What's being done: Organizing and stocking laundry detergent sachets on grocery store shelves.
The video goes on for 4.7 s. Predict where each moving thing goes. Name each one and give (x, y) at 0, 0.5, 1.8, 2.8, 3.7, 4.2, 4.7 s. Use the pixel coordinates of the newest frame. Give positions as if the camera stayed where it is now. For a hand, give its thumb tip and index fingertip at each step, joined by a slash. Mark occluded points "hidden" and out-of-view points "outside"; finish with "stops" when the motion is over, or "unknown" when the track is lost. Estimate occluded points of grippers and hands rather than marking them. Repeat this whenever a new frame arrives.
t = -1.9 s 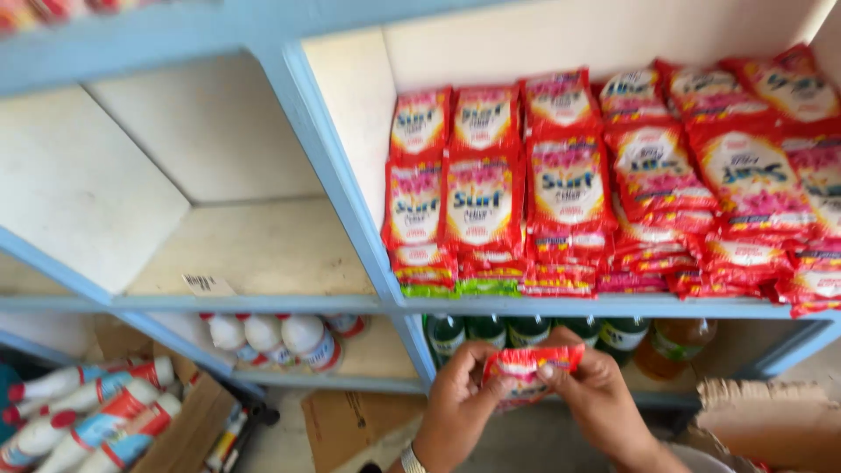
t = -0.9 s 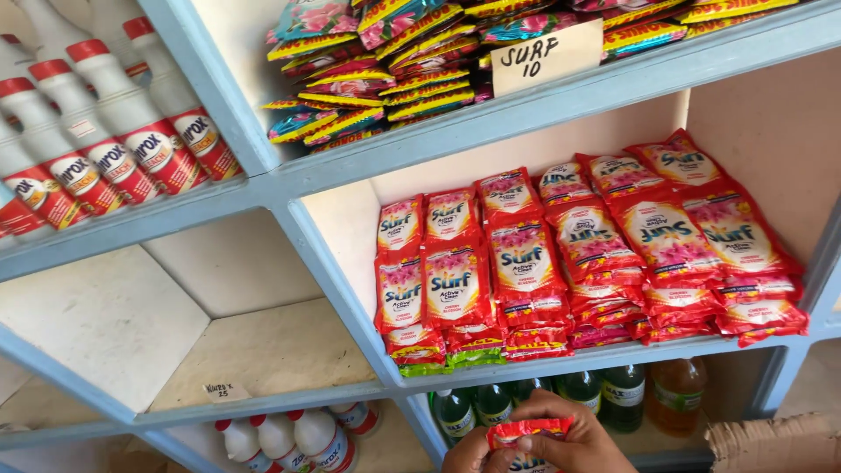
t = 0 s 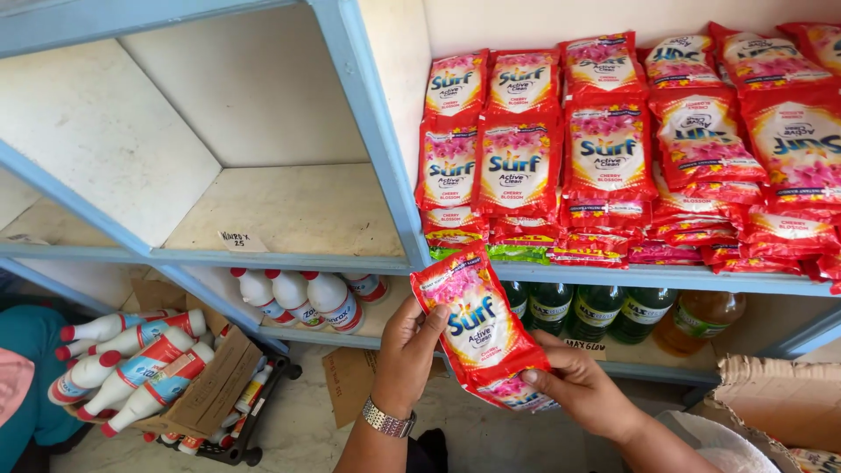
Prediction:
red Surf detergent sachet strip: (482, 335) (553, 373) (541, 378) (574, 360) (587, 418) (686, 410) (588, 427)
left hand: (442, 308)/(452, 299) (521, 363)/(515, 333) (526, 348)/(522, 344) (542, 381)/(535, 326) (561, 429)/(569, 376) (576, 454)/(587, 425) (559, 427)/(571, 404)
right hand: (523, 380)/(506, 372) (561, 365)/(556, 361) (591, 333)/(592, 342) (571, 381)/(567, 346) (586, 421)/(580, 396) (737, 399)/(733, 371) (627, 391)/(612, 376)

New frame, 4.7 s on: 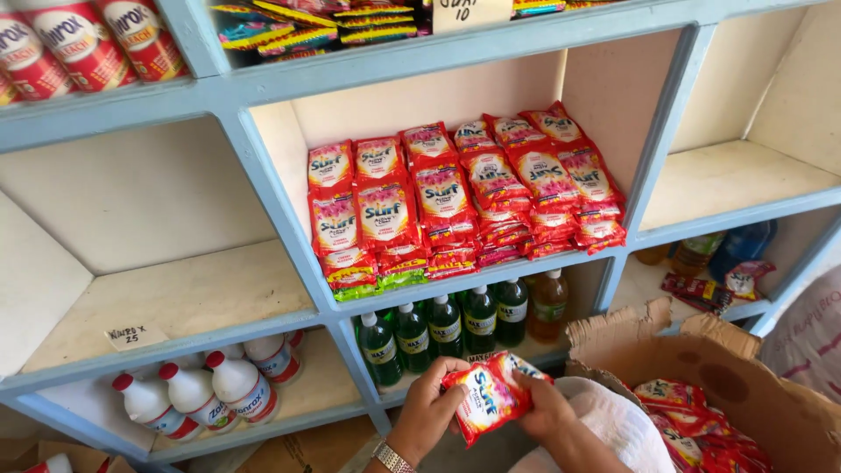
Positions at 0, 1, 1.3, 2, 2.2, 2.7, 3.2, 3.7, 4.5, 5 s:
red Surf detergent sachet strip: (491, 394) (552, 337) (524, 372) (516, 368) (544, 377) (553, 240) (494, 175) (491, 173) (489, 164) (489, 164)
left hand: (465, 385)/(469, 367) (470, 401)/(472, 379) (473, 416)/(471, 375) (570, 457)/(592, 430) (571, 452)/(587, 424) (529, 317)/(509, 276) (504, 199)/(492, 181) (499, 215)/(496, 204) (424, 386)/(424, 374) (452, 386)/(459, 370)
right hand: (515, 365)/(503, 360) (548, 338)/(556, 323) (538, 351)/(542, 333) (519, 362)/(523, 338) (553, 364)/(554, 340) (566, 211)/(576, 182) (485, 147)/(495, 119) (448, 161)/(450, 139) (598, 277)/(591, 250) (687, 395)/(685, 387)

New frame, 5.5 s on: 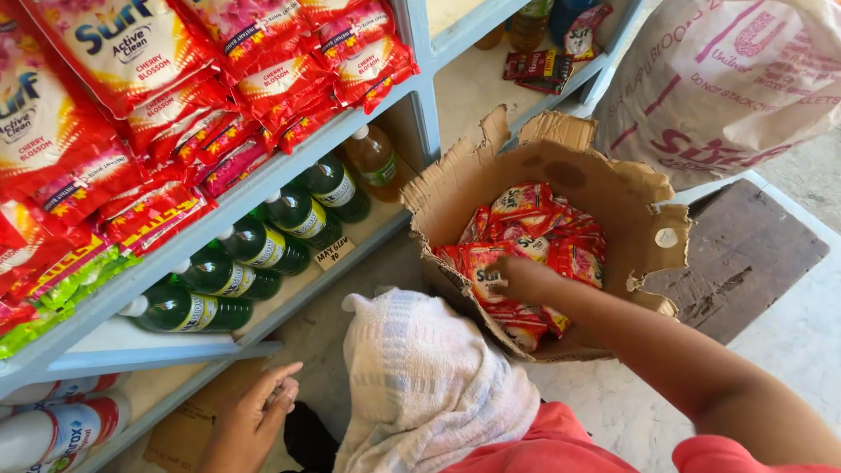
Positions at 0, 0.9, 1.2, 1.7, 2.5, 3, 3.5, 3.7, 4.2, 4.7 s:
red Surf detergent sachet strip: (484, 273) (476, 227) (383, 276) outside (189, 428) (171, 443) (166, 459) (180, 443) (212, 467) (217, 410)
left hand: (292, 392)/(296, 366) (303, 375)/(308, 348) (287, 378)/(282, 347) outside/(117, 425) (163, 458)/(173, 427) (119, 470)/(131, 460) outside outside/(85, 467) (164, 461)/(168, 428) (182, 450)/(142, 400)
right hand: (492, 291)/(485, 273) (493, 221)/(496, 208) (405, 206)/(385, 193) (89, 426)/(16, 381) (198, 374)/(183, 367) (200, 424)/(190, 420) (210, 449)/(171, 406) (240, 449)/(220, 446) (222, 441)/(208, 428) (224, 416)/(209, 389)

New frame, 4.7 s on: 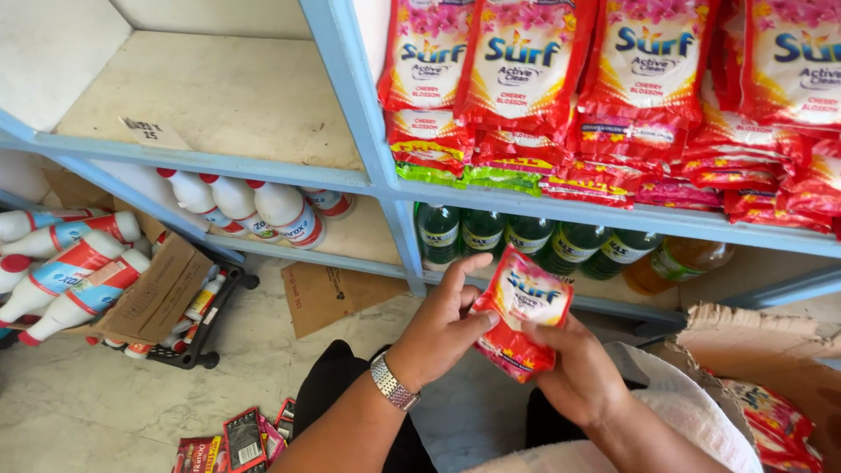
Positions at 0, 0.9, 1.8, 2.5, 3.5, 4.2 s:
red Surf detergent sachet strip: (523, 315) (526, 313) (517, 303) (539, 328) (494, 325) (520, 315)
left hand: (494, 320)/(489, 261) (505, 322)/(500, 305) (481, 305)/(493, 271) (490, 314)/(501, 294) (468, 286)/(471, 282) (463, 280)/(459, 248)
right hand: (529, 325)/(519, 294) (550, 294)/(531, 271) (551, 312)/(550, 297) (566, 319)/(572, 313) (485, 357)/(487, 309) (513, 335)/(508, 297)

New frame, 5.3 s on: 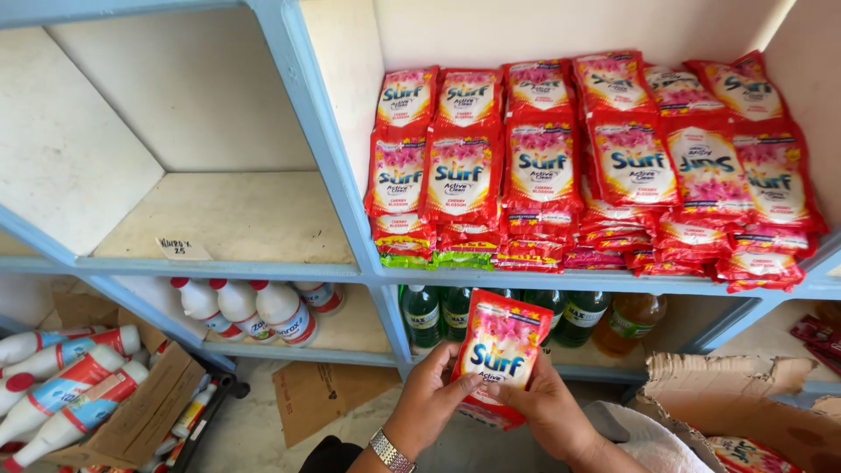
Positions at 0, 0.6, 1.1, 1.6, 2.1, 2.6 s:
red Surf detergent sachet strip: (499, 357) (543, 341) (566, 286) (544, 157) (533, 155) (531, 152)
left hand: (479, 376)/(476, 357) (505, 384)/(501, 347) (505, 359)/(504, 334) (514, 248)/(494, 211) (514, 217)/(520, 184) (508, 273)/(516, 250)
right hand: (493, 384)/(499, 345) (553, 340)/(559, 316) (584, 262)/(599, 222) (561, 92)/(572, 48) (543, 115)/(543, 65) (490, 129)/(498, 85)

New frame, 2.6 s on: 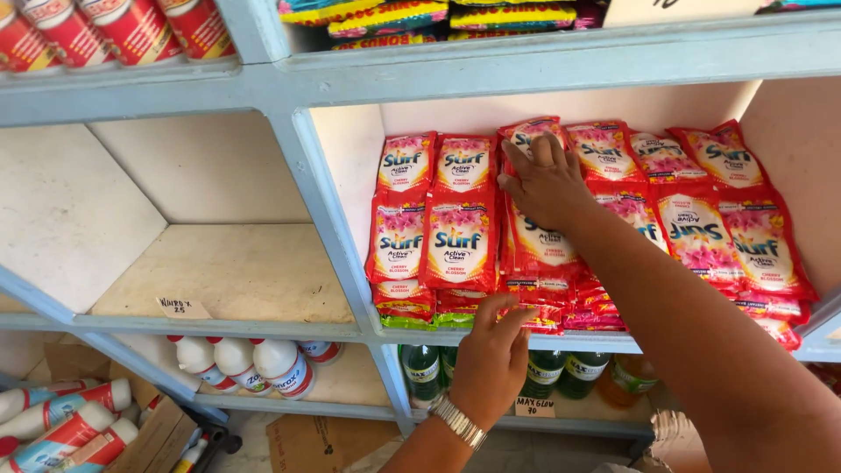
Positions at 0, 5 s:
red Surf detergent sachet strip: (539, 204) (603, 202)
right hand: (498, 182)/(505, 139) outside

